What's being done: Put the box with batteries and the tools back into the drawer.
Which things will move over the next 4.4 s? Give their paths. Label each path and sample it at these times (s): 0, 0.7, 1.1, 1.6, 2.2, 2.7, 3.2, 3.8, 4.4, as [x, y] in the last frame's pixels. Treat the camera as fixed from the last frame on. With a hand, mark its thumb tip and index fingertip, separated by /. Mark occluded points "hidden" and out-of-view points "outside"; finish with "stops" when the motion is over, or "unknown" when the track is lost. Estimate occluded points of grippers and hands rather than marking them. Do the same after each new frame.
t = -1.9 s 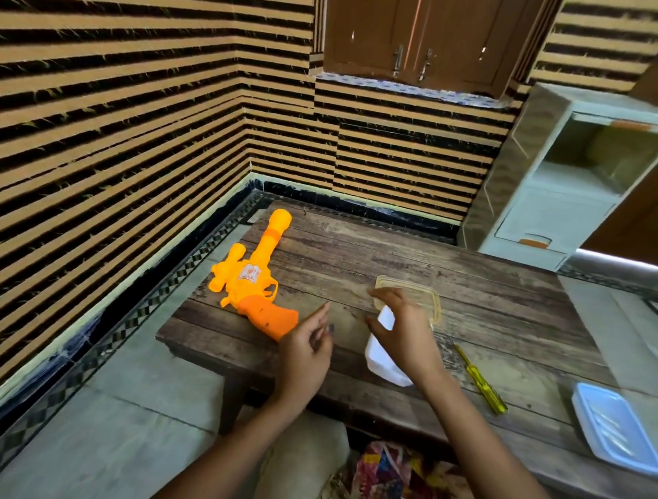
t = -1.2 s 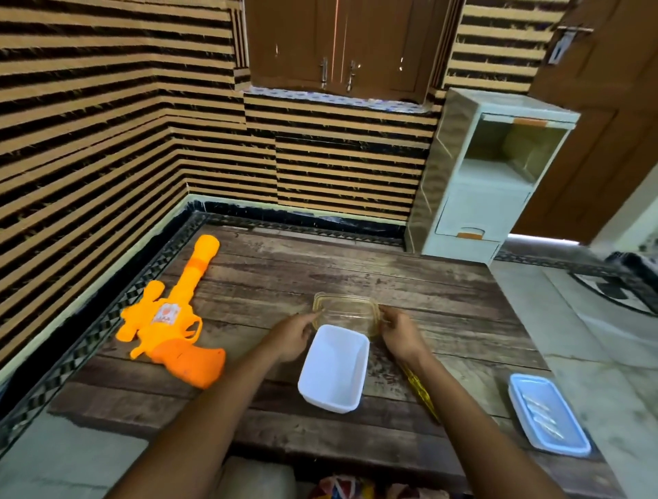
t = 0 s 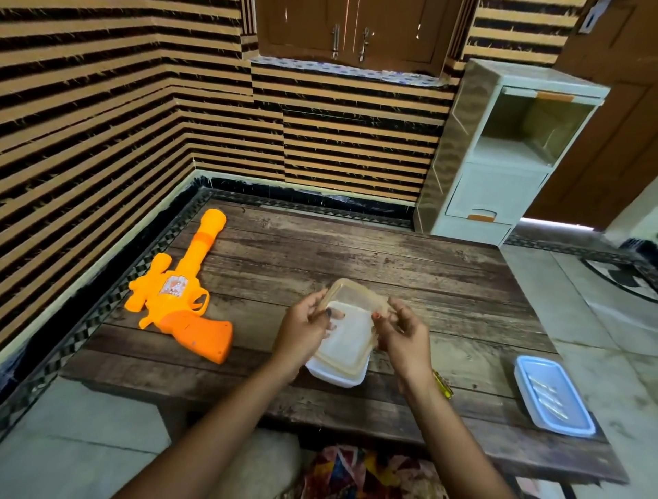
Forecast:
white plastic container: [340, 350] [343, 347] [339, 360] [341, 373] [350, 347] [334, 365] [343, 352] [347, 370] [349, 368]
clear lid with beige rim: [347, 325] [344, 340] [340, 356] [341, 368] [350, 343] [335, 361] [343, 348] [348, 365] [349, 363]
left hand: [331, 309]/[327, 287] [318, 323]/[315, 314] [323, 306]/[323, 312] [321, 308]/[326, 323] [335, 348]/[325, 340] [308, 314]/[313, 324] [310, 306]/[319, 320] [324, 309]/[329, 311] [334, 339]/[327, 325]
right hand: [373, 312]/[384, 293] [363, 316]/[362, 322] [364, 322]/[356, 313] [349, 308]/[351, 329] [390, 327]/[380, 330] [350, 327]/[353, 348] [372, 344]/[369, 355] [367, 326]/[352, 332] [364, 329]/[365, 338]

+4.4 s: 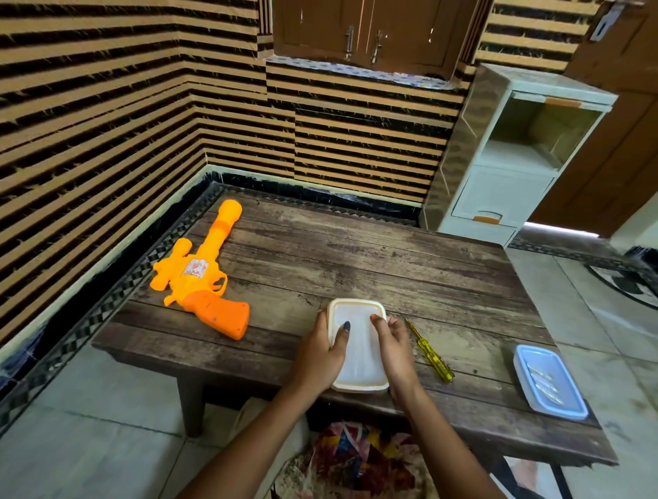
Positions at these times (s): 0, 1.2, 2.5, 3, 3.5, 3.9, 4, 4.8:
white plastic container: [358, 348] [424, 362] [367, 365] [366, 346] [364, 321] [372, 269] [380, 256] [655, 50]
clear lid with beige rim: [358, 345] [424, 359] [363, 350] [366, 340] [364, 315] [373, 263] [381, 251] [656, 42]
blue-lidded battery box: [550, 382] [550, 382] [397, 334] [373, 320] [367, 297] [377, 248] [385, 235] outside
yellow screwdriver: [431, 352] hidden hidden [427, 344] [417, 304] [417, 249] [426, 234] outside
left hand: [345, 321]/[337, 309] [404, 337]/[401, 324] [360, 331]/[369, 325] [340, 316]/[343, 309] [334, 296]/[344, 293] [342, 248]/[354, 241] [349, 233]/[359, 230] [591, 19]/[621, 22]
right hand: [373, 313]/[373, 322] [463, 341]/[455, 345] [372, 346]/[394, 323] [420, 340]/[432, 331] [416, 313]/[413, 313] [415, 256]/[410, 260] [423, 239]/[419, 243] outside

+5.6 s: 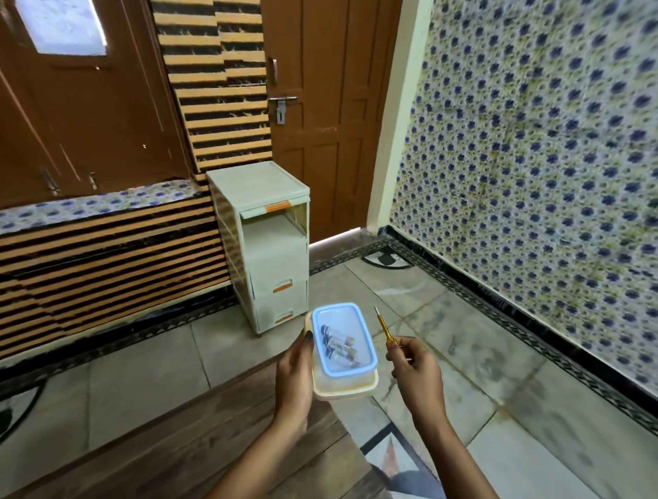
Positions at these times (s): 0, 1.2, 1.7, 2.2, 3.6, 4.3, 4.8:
white plastic container: [342, 364] [394, 221] [319, 207] [285, 224] [249, 239] stops
clear lid with beige rim: [342, 357] [392, 220] [318, 207] [284, 225] [247, 238] stops
blue-lidded battery box: [343, 340] [393, 209] [317, 202] [285, 223] [246, 233] [266, 231] [263, 232]
yellow screwdriver: [388, 333] [403, 210] [324, 206] [293, 226] [263, 226] [275, 225] [271, 229]
left hand: [311, 336]/[319, 331] [368, 221]/[371, 219] [301, 215]/[302, 211] [274, 236]/[271, 231] [250, 247]/[251, 246] stops
right hand: [390, 340]/[384, 344] [406, 215]/[404, 214] [325, 205]/[323, 211] [287, 227]/[287, 229] [253, 228]/[257, 233] [272, 231]/[272, 233] [266, 234]/[272, 235]

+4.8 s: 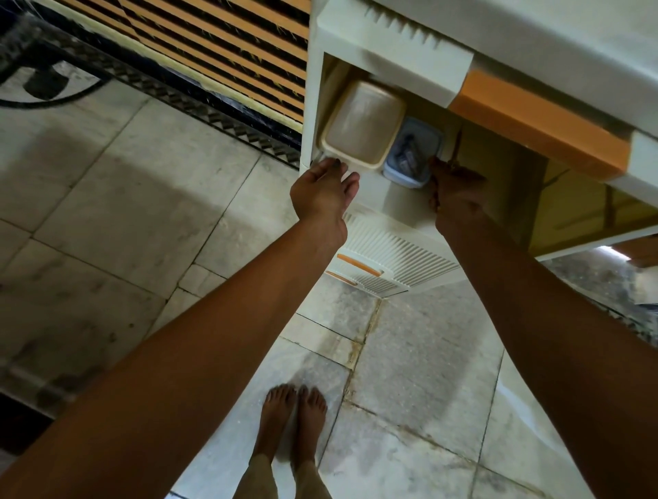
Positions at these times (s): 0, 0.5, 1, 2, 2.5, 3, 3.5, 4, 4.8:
yellow screwdriver: [454, 156] [421, 191] [420, 194] [450, 177] [450, 177] [450, 177] hidden hidden hidden
ribbed cabinet flap with orange handle: [537, 123] [537, 123] [537, 123] [537, 123] [537, 123] [520, 130] [523, 206] [462, 224] [439, 190]
left hand: [339, 168]/[341, 164] [351, 185]/[353, 179] [367, 196]/[366, 188] [398, 204]/[409, 181] outside outside outside [427, 8]/outside [338, 168]/[319, 176]
right hand: [431, 156]/[434, 177] [450, 170]/[440, 174] [412, 197]/[429, 179] [442, 215]/[450, 189] [554, 147]/[565, 84] [517, 180]/[518, 134] [476, 347]/[448, 277] [378, 394]/[383, 315] [516, 257]/[522, 243]

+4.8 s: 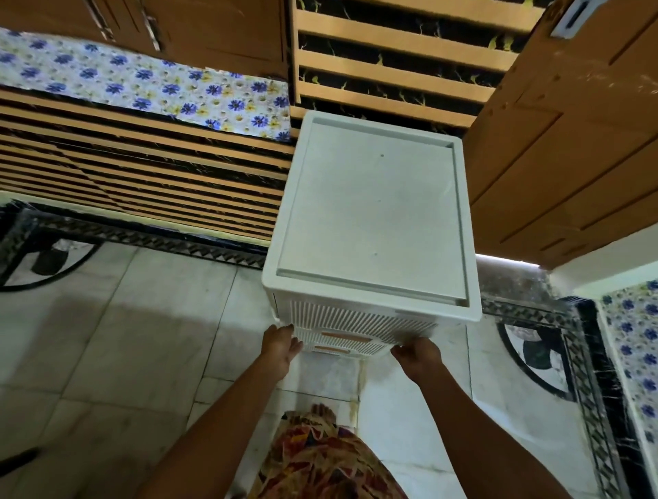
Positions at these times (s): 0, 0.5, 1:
left hand: [295, 329]/[286, 327] [301, 322]/[298, 307] [314, 327]/[309, 308]
right hand: [403, 345]/[402, 338] [375, 325]/[382, 331] [377, 335]/[375, 323]

